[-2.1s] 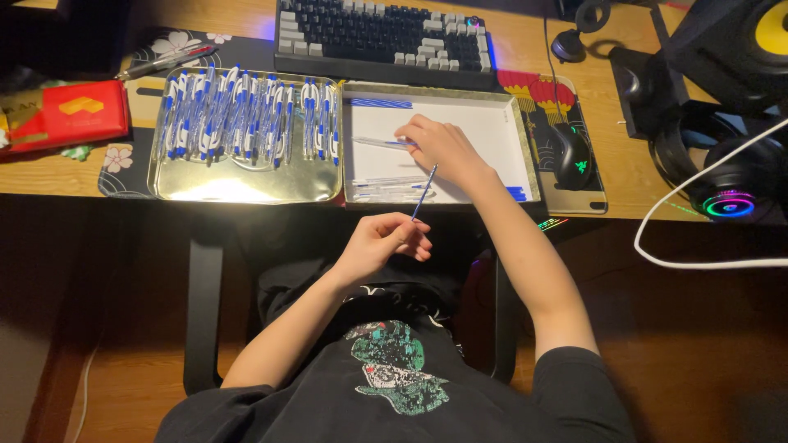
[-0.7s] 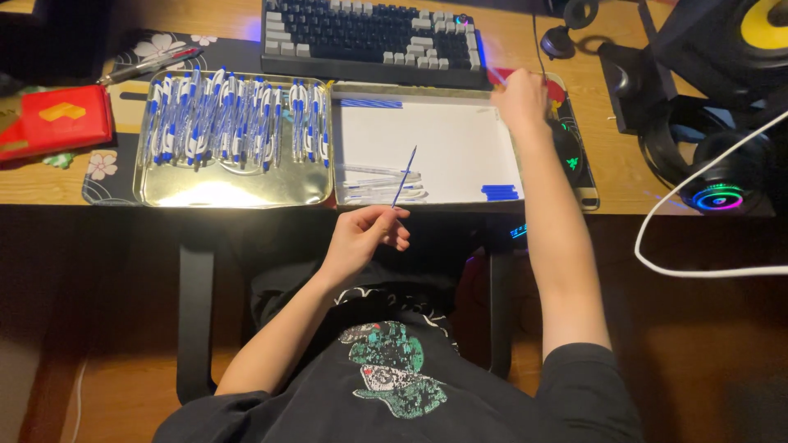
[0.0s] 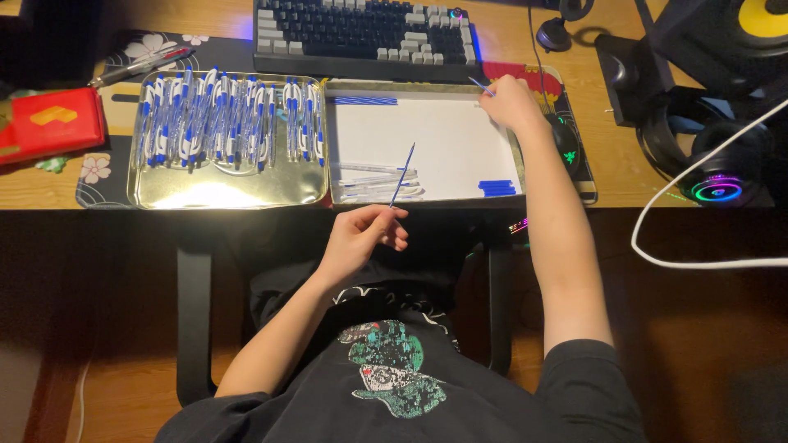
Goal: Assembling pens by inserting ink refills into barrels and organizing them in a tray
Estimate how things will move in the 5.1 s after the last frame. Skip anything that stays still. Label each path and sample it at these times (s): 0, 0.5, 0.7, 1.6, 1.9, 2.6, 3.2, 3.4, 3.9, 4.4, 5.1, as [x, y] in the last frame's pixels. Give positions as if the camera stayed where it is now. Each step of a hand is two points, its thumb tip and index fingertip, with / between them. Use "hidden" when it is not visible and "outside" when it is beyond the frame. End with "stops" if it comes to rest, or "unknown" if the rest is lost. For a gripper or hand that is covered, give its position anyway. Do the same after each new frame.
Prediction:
blue ink refill: [403, 176] [403, 175] [402, 175] [375, 114] [366, 115] stops
blue ink refill: [483, 87] [485, 99] [485, 104] hidden hidden hidden [390, 108] [405, 123] [468, 153] [449, 193] [435, 211]
clear pen with white clip: hidden hidden hidden hidden hidden hidden [270, 125] [280, 127] [414, 165] [389, 196] [375, 190]
left hand: [391, 212]/[406, 217] [391, 211]/[406, 218] [388, 211]/[403, 213] [380, 205]/[404, 203] [374, 201]/[402, 206] [294, 151]/[299, 146] [288, 160]/[284, 146] [270, 150]/[270, 142] [369, 203]/[375, 191] [387, 211]/[385, 199] [373, 199]/[367, 190]
right hand: [485, 98]/[487, 111] [487, 116]/[486, 110] [493, 117]/[491, 114] [372, 118]/[372, 115] [370, 101]/[368, 99] [365, 101]/[374, 102] [380, 113]/[377, 106] [393, 128]/[388, 122] [438, 139]/[429, 130] [436, 187]/[417, 208] [421, 199]/[402, 199]

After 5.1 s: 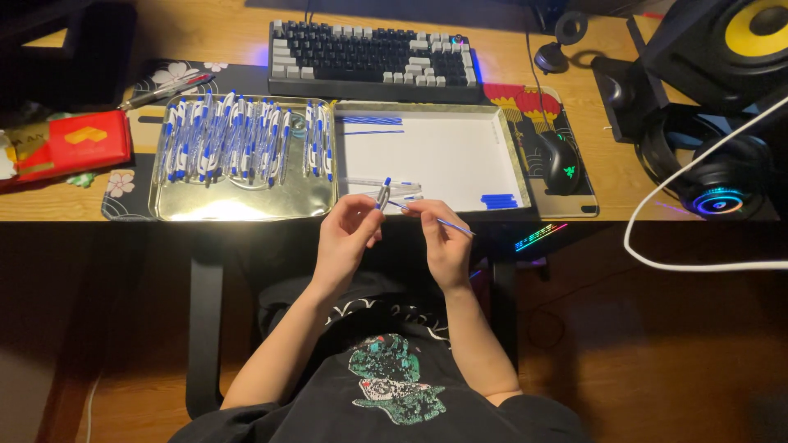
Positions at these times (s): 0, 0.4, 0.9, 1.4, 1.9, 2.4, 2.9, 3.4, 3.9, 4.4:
black computer mouse: [560, 161] [560, 161] [560, 161] [560, 161] [560, 161] [560, 161] [560, 161] [570, 155] [546, 145] [541, 138]
blue ink refill: [438, 220] [425, 236] [412, 238] [439, 220] [429, 227] [421, 184] [494, 165] hidden hidden hidden
clear pen with white clip: [380, 202] [371, 203] [367, 206] [387, 224] [402, 234] [422, 249] stops
blue pen plunger: hidden hidden hidden hidden [413, 228] [412, 184] [498, 173] [498, 194] stops
left hand: [379, 210]/[373, 202] [382, 211]/[379, 195] [377, 210]/[370, 198] [398, 229]/[392, 215] [409, 242]/[403, 230] [421, 257]/[424, 250] [418, 258]/[422, 249] [419, 256]/[424, 248] [418, 258]/[425, 248] [415, 254]/[419, 245]
right hand: [425, 209]/[406, 210] [405, 220]/[389, 212] [393, 224]/[384, 215] [422, 216]/[410, 212] [409, 229]/[407, 220] [409, 187]/[406, 178] [488, 186]/[485, 184] [557, 143]/[561, 136] [532, 145]/[544, 124] [530, 138]/[542, 119]

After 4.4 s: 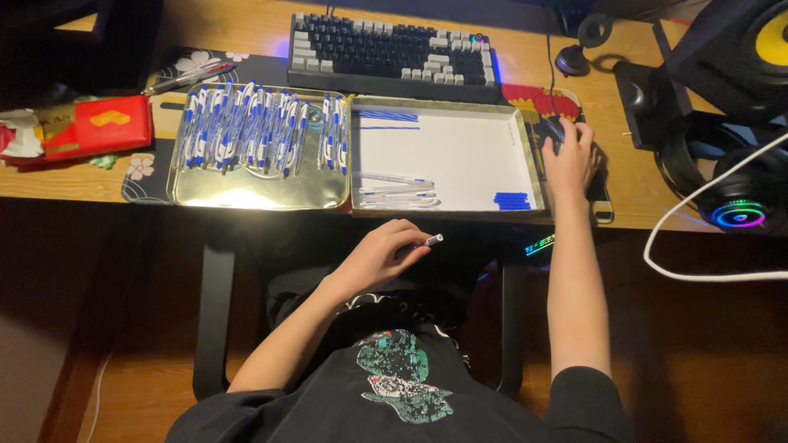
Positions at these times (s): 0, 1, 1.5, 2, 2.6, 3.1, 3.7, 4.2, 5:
blue ink refill: hidden hidden [446, 257] [535, 167] hidden hidden hidden [451, 160] [514, 117]
blue ink refill: hidden hidden hidden [418, 199] [353, 168] [343, 166] [377, 179] [410, 191] [424, 197]
clear pen with white clip: [431, 242] [417, 245] [419, 237] [501, 132] [435, 147] [431, 124] [382, 166] hidden hidden
left hand: [426, 250]/[430, 242] [416, 239]/[419, 199] [389, 203]/[398, 196] [393, 213]/[407, 213] [351, 189]/[364, 189] [341, 185]/[353, 185] [352, 188]/[364, 188] [398, 215]/[402, 213] [415, 235]/[418, 229]
right hand: [547, 141]/[560, 122] [586, 128]/[592, 108] [409, 242]/[402, 219] [468, 148]/[466, 133] [430, 160]/[433, 154] [437, 150]/[425, 136] [394, 177]/[387, 170] [420, 164]/[415, 156] [516, 130]/[515, 130]

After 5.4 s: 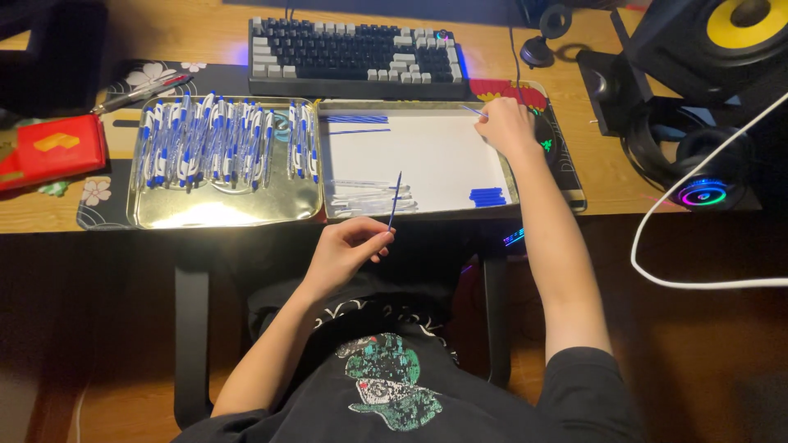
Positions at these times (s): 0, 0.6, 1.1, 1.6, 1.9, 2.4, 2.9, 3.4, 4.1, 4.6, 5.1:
blue ink refill: [478, 112] [483, 105] [443, 128] [386, 161] [338, 189] [364, 192] [369, 192] [347, 192] [370, 187] [372, 187] hidden
blue ink refill: [395, 201] [387, 191] [342, 200] [352, 125] [365, 123] stops
left hand: [389, 238]/[392, 231] [385, 232]/[386, 227] [366, 218]/[367, 207] [364, 218]/[372, 206] [353, 210]/[357, 199] [374, 225]/[371, 217] [378, 226]/[375, 219] [369, 223]/[361, 214] [370, 223]/[373, 216] [369, 225]/[368, 214] [285, 187]/[278, 168]
right hand: [483, 124]/[481, 123] [482, 109]/[483, 107] [349, 209]/[336, 200] [356, 131]/[355, 112] [328, 190]/[310, 192] [505, 104]/[504, 101] [515, 136]/[536, 109] [509, 137]/[522, 112] [511, 138]/[526, 116] [515, 140]/[536, 123] [516, 140]/[533, 118]

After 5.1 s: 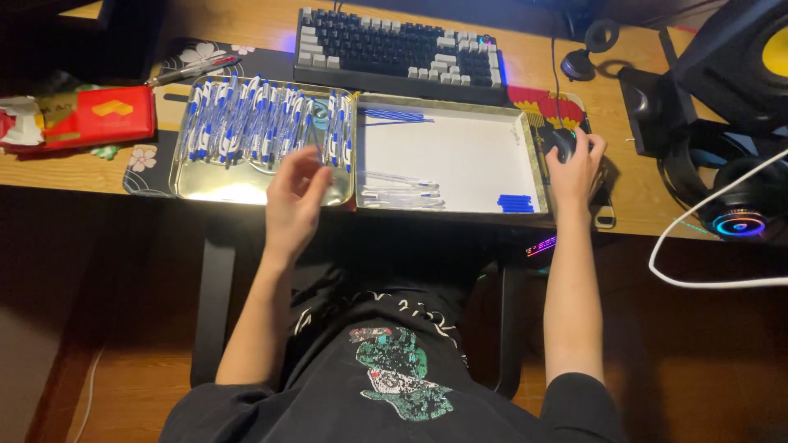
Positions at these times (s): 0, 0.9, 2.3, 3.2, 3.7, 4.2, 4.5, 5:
black computer mouse: [566, 149] [567, 150] [571, 154] [578, 166] stops
blue ink refill: hidden hidden [348, 157] [401, 210] [425, 205] [454, 199] [463, 199] [455, 217]
clear pen with white clip: hidden [296, 130] [330, 166] [428, 203] [434, 201] [410, 194] [403, 189] [402, 196]
left hand: [330, 172]/[325, 153] [292, 147]/[281, 151] [342, 179]/[354, 166] [404, 224]/[420, 217] [412, 233]/[425, 216] [405, 222]/[416, 212] [399, 216]/[413, 198] [395, 208]/[414, 209]
right hand: [554, 151]/[575, 131] [553, 151]/[571, 131] [559, 152]/[573, 138] [450, 200]/[448, 195] [409, 219]/[409, 205] [499, 185]/[485, 190] [515, 197]/[500, 192] [438, 212]/[430, 208]

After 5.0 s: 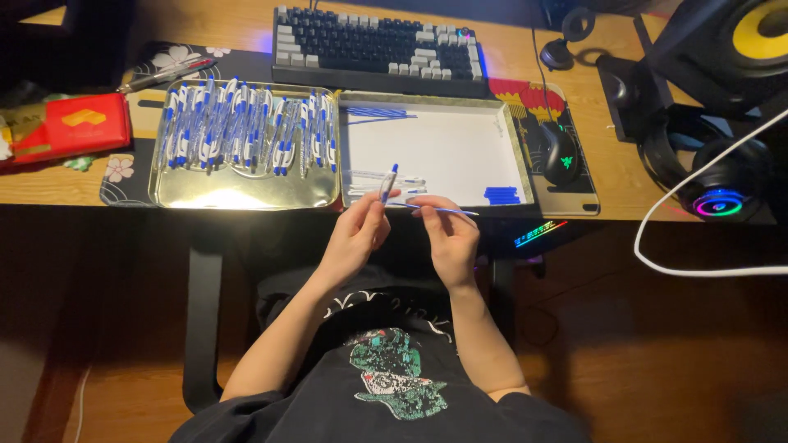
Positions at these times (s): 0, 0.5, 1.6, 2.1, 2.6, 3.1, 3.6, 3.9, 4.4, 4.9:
black computer mouse: [559, 153] [559, 153] [559, 153] [559, 153] [559, 153] [556, 150] [557, 140] [554, 142] [539, 143] [538, 141]
blue ink refill: [441, 209] [439, 218] [430, 213] [484, 228] [514, 188] hidden hidden hidden hidden hidden
clear pen with white clip: [387, 191] [386, 191] [401, 214] [421, 229] [419, 220] [420, 220] [415, 216] [394, 222] [394, 226] [414, 246]
blue pen plunger: hidden hidden hidden [444, 220] [500, 188] stops
left hand: [380, 203]/[399, 203] [381, 200]/[392, 196] [407, 228]/[400, 212] [418, 240]/[419, 230] [411, 234]/[415, 224] [412, 235]/[418, 224] [407, 228]/[411, 218] [398, 218]/[399, 198] [387, 214]/[384, 184] [404, 231]/[399, 217]
right hand: [423, 204]/[415, 202] [426, 209]/[413, 199] [428, 213]/[411, 205] [442, 216]/[441, 211] [503, 188]/[503, 184] [570, 127]/[571, 115] [540, 141]/[568, 123] [541, 144]/[561, 121] [529, 149]/[545, 124] [526, 147]/[536, 124]

